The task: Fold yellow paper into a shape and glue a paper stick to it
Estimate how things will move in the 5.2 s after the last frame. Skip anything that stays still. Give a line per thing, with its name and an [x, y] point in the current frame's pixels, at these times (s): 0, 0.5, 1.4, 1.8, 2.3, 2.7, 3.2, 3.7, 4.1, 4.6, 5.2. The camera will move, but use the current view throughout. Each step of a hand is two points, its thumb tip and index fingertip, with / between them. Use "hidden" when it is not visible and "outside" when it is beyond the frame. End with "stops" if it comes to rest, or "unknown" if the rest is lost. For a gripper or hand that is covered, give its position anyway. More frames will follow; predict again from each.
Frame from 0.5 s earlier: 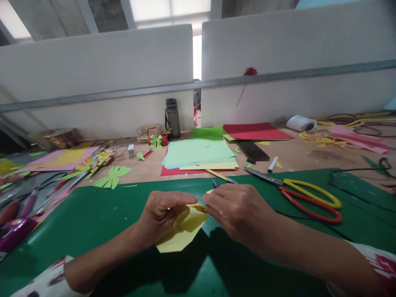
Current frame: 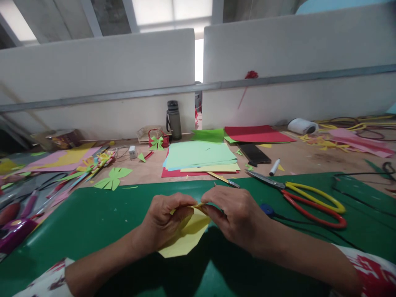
folded yellow paper: [187, 233] [187, 236] [187, 236] [187, 238] [188, 237] [189, 240] [187, 233] [187, 232] [185, 195] [202, 215] [201, 210]
left hand: [189, 207]/[199, 207] [189, 207]/[192, 209] [190, 207]/[190, 210] [190, 210]/[190, 210] [189, 207]/[193, 210] [190, 209]/[195, 212] [187, 204]/[193, 207] [191, 205]/[201, 206] [183, 209]/[191, 208] [187, 213]/[191, 216] [180, 196]/[190, 195]
right hand: [206, 205]/[203, 211] [206, 206]/[202, 211] [205, 209]/[203, 216] [204, 209]/[202, 210] [201, 207]/[200, 215] [204, 207]/[206, 220] [203, 204]/[200, 212] [205, 206]/[198, 212] [206, 189]/[205, 197] [210, 173]/[208, 170] [207, 210]/[215, 211]

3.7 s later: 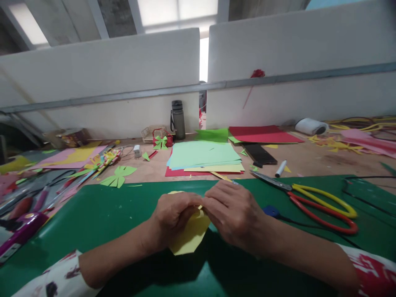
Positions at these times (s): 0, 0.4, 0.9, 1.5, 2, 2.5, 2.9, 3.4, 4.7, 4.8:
folded yellow paper: [191, 231] [189, 194] [206, 215] [205, 210] [205, 179] [203, 182] [203, 180] [203, 182] [202, 184] [202, 185]
left hand: [195, 204]/[205, 206] [186, 208]/[195, 208] [190, 211]/[194, 215] [184, 195]/[194, 194] [189, 197]/[189, 194] [188, 196]/[186, 202] [187, 192]/[186, 200] [187, 196]/[192, 184] [189, 196]/[194, 196] [189, 196]/[193, 198]
right hand: [209, 206]/[201, 211] [210, 189]/[209, 197] [214, 173]/[212, 170] [211, 210]/[219, 211] [211, 190]/[217, 198] [209, 195]/[212, 202] [209, 193]/[212, 202] [209, 191]/[211, 200] [222, 189]/[217, 178] [221, 191]/[219, 185]

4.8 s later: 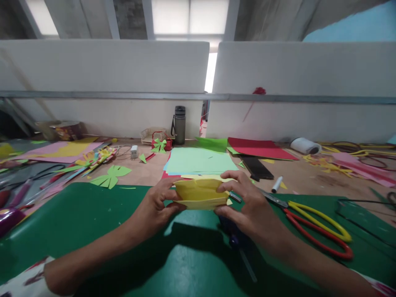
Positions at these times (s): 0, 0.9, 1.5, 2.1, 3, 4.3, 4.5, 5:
folded yellow paper: [201, 194] [202, 206] [189, 189] [187, 211] [184, 205] [184, 221] [184, 224] [175, 202]
left hand: [186, 204]/[191, 207] [173, 202]/[181, 204] [171, 189]/[171, 180] [177, 204]/[176, 194] [174, 195]/[168, 184] [191, 212]/[198, 212] [186, 209]/[188, 218] [177, 189]/[176, 187]
right hand: [220, 202]/[218, 195] [230, 200]/[217, 205] [222, 192]/[217, 190] [236, 193]/[232, 190] [227, 189]/[224, 188] [196, 216]/[209, 223] [204, 212]/[208, 214] [260, 234]/[231, 207]

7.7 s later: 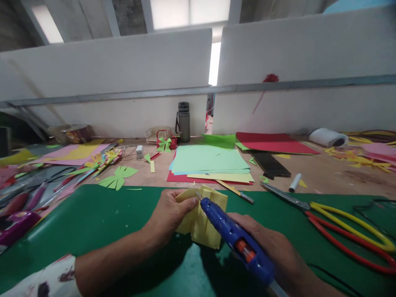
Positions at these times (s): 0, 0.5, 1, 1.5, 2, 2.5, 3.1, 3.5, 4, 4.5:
right hand: [234, 246]/[219, 218] [238, 248]/[223, 217] [241, 247]/[225, 218] [245, 242]/[226, 217] [248, 250]/[232, 212] [248, 250]/[231, 209] [248, 246]/[230, 209] [247, 251]/[230, 207] [242, 252]/[230, 204] [242, 252]/[229, 203]

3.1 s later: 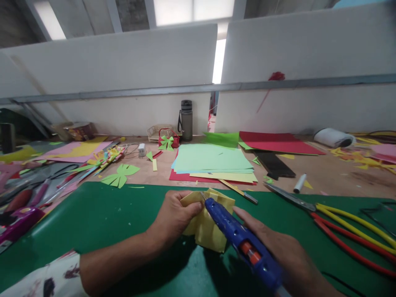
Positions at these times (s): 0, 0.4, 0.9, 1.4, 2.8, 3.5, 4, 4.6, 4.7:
folded yellow paper: [205, 221] [207, 222] [206, 222] [206, 223] [184, 192] [189, 207] [203, 237] [207, 241] [211, 251]
blue hot glue gun: [243, 241] [241, 240] [239, 239] [238, 237] [251, 200] [217, 199] stops
long yellow paper strip: [223, 176] [223, 176] [223, 176] [223, 176] [223, 176] [223, 176] [221, 175] [229, 161] [231, 162]
left hand: [208, 205]/[206, 210] [208, 207]/[208, 209] [208, 207]/[209, 209] [207, 206]/[208, 209] [183, 184]/[180, 180] [190, 194]/[186, 188] [206, 218]/[203, 212] [205, 217]/[198, 205] [209, 225]/[204, 213]
right hand: [253, 247]/[235, 209] [252, 253]/[236, 207] [247, 253]/[235, 204] [247, 254]/[235, 204] [270, 208]/[253, 182] [268, 238]/[232, 207] [232, 186]/[231, 177] [226, 180]/[234, 189] [223, 186]/[231, 193]

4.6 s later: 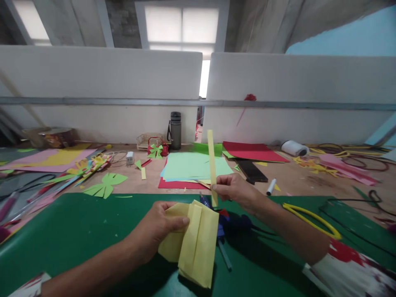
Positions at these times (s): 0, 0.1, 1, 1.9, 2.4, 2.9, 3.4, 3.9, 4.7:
folded yellow paper: [194, 241] [197, 249] [210, 268] [203, 264] [205, 265] [204, 263] [204, 264] [202, 262] [201, 263]
long yellow paper strip: [212, 167] [213, 169] [231, 181] [216, 177] [218, 174] [219, 173] [221, 174] [224, 174] [225, 171]
left hand: [192, 218]/[185, 209] [195, 225]/[191, 216] [203, 247]/[197, 242] [205, 240]/[205, 235] [205, 232]/[206, 234] [205, 231]/[205, 235] [206, 227]/[204, 236] [204, 228]/[202, 237] [204, 225]/[197, 228]
right hand: [210, 185]/[217, 192] [207, 190]/[214, 196] [211, 230]/[196, 203] [201, 210]/[202, 211] [200, 211]/[200, 214] [200, 211]/[200, 214] [201, 213]/[200, 218] [200, 220]/[201, 228] [203, 223]/[202, 232]

